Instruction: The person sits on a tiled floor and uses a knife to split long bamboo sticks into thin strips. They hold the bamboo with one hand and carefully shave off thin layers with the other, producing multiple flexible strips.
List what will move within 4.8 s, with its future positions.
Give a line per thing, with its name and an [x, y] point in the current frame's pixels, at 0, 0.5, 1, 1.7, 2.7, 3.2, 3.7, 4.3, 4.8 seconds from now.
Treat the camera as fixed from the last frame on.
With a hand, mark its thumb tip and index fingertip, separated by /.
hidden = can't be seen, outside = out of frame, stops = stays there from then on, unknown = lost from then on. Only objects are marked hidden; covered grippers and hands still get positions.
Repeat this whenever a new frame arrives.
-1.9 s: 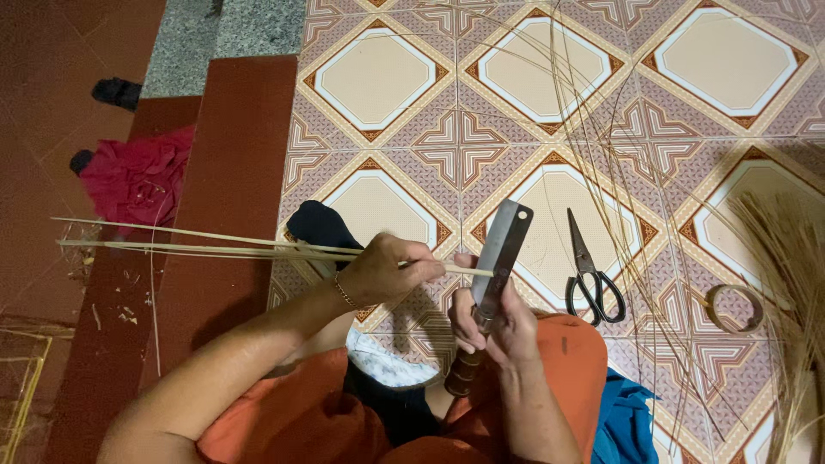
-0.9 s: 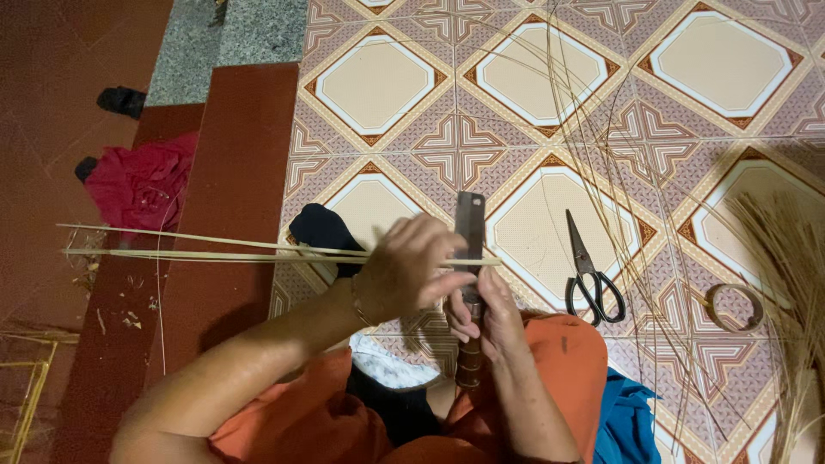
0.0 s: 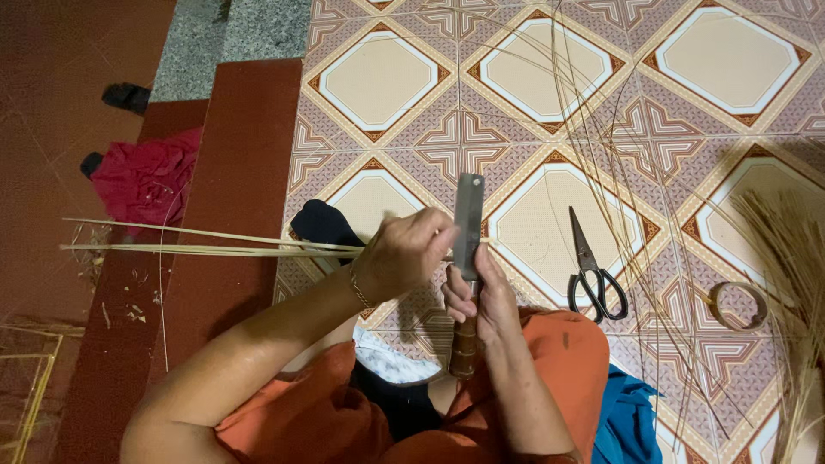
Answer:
knife with wooden handle: [465, 268] [505, 257] [533, 258] [483, 270] [478, 268] [489, 270] [476, 274] stops
long bamboo strip: [281, 251] [351, 233] [357, 195] [367, 250] [385, 253] [398, 255] [423, 255] [449, 255] [446, 255]
left hand: [452, 231]/[444, 234] [363, 172]/[368, 182] [367, 165]/[376, 175] [446, 243]/[441, 249] [455, 252]/[447, 260] [444, 254]/[436, 263] [457, 257]/[453, 263] [445, 258]/[433, 270] [446, 258]/[438, 267]
right hand: [488, 244]/[461, 255] [529, 231]/[502, 239] [564, 237]/[522, 220] [504, 250]/[465, 234] [500, 250]/[457, 257] [513, 255]/[458, 251] [498, 260]/[461, 260] [500, 259]/[453, 250] [496, 258]/[456, 249]

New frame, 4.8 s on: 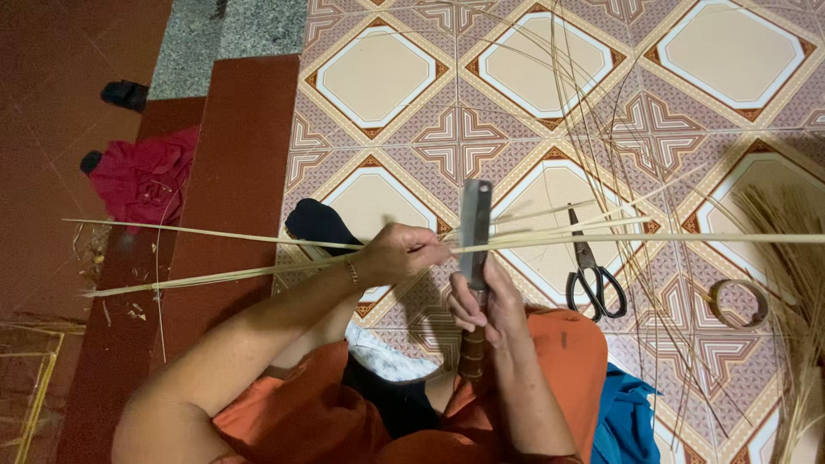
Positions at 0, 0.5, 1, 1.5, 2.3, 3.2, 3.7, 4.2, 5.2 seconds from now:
knife with wooden handle: [473, 273] [478, 274] [467, 275] [496, 267] [482, 264] [473, 275] [468, 277] [466, 273] [461, 271]
left hand: [445, 255]/[437, 264] [437, 256]/[424, 268] [445, 258]/[435, 270] [425, 250]/[411, 266] [429, 246]/[425, 247] [438, 239]/[440, 245] [441, 249]/[439, 256] [446, 252]/[444, 257] [450, 256]/[444, 258]
right hand: [494, 254]/[454, 246] [500, 252]/[452, 246] [490, 254]/[443, 259] [523, 249]/[468, 234] [504, 246]/[464, 240] [494, 252]/[450, 242] [490, 259]/[447, 247] [487, 253]/[448, 252] [483, 252]/[444, 256]

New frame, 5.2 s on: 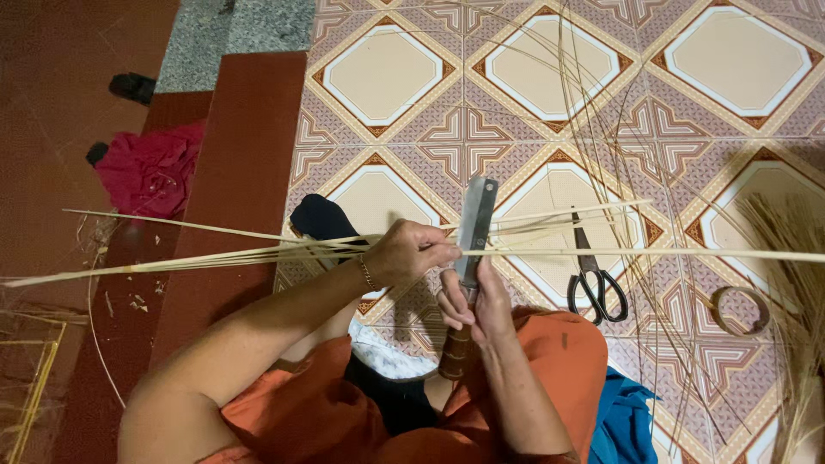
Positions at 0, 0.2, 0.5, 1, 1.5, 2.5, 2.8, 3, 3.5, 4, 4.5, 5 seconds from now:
knife with wooden handle: [467, 271] [485, 266] [490, 269] [484, 273] [478, 272] [462, 273] [448, 282] [455, 276] [476, 262] [505, 255] [541, 254] [559, 251]
long bamboo strip: [438, 253] [439, 250] [438, 249] [441, 248] [445, 248] [472, 241] [488, 242] [487, 228] [442, 170] [331, 114] [242, 109] [293, 93]
left hand: [456, 255]/[450, 258] [445, 251]/[435, 263] [436, 250]/[422, 261] [439, 249]/[434, 256] [444, 251]/[430, 260] [468, 246]/[462, 235] [499, 246]/[487, 245] [491, 235]/[477, 243] [446, 183]/[447, 193] [338, 113]/[355, 135] [208, 73]/[238, 101] [249, 70]/[294, 85]
right hand: [490, 252]/[451, 255] [508, 248]/[465, 249] [513, 246]/[461, 237] [506, 251]/[455, 242] [502, 257]/[455, 247] [478, 249]/[451, 257] [462, 254]/[435, 266] [466, 245]/[441, 259] [494, 234]/[472, 242] [525, 231]/[503, 238] [564, 235]/[538, 236] [587, 235]/[547, 215]

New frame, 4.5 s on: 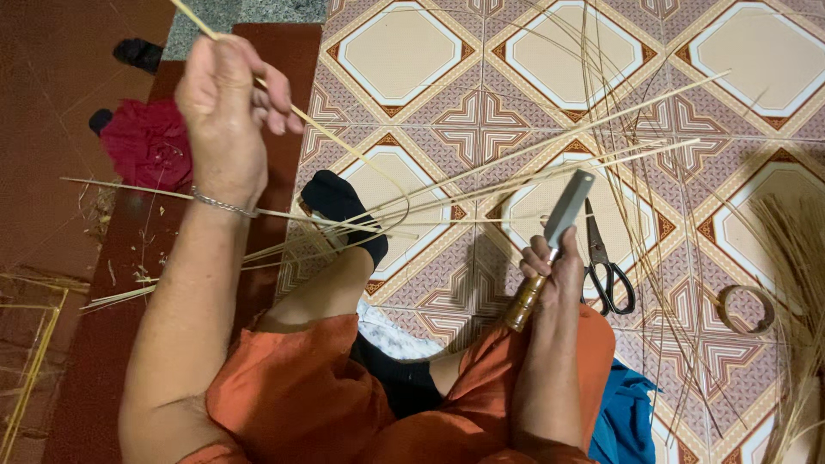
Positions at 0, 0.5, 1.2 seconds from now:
knife with wooden handle: [550, 246] [571, 244] [434, 264]
long bamboo strip: [258, 81] [315, 65] [494, 178]
left hand: [225, 41]/[254, 73] [272, 37]/[316, 57] [511, 140]/[513, 91]
right hand: [575, 227]/[549, 227] [600, 229]/[560, 206] [441, 234]/[422, 240]

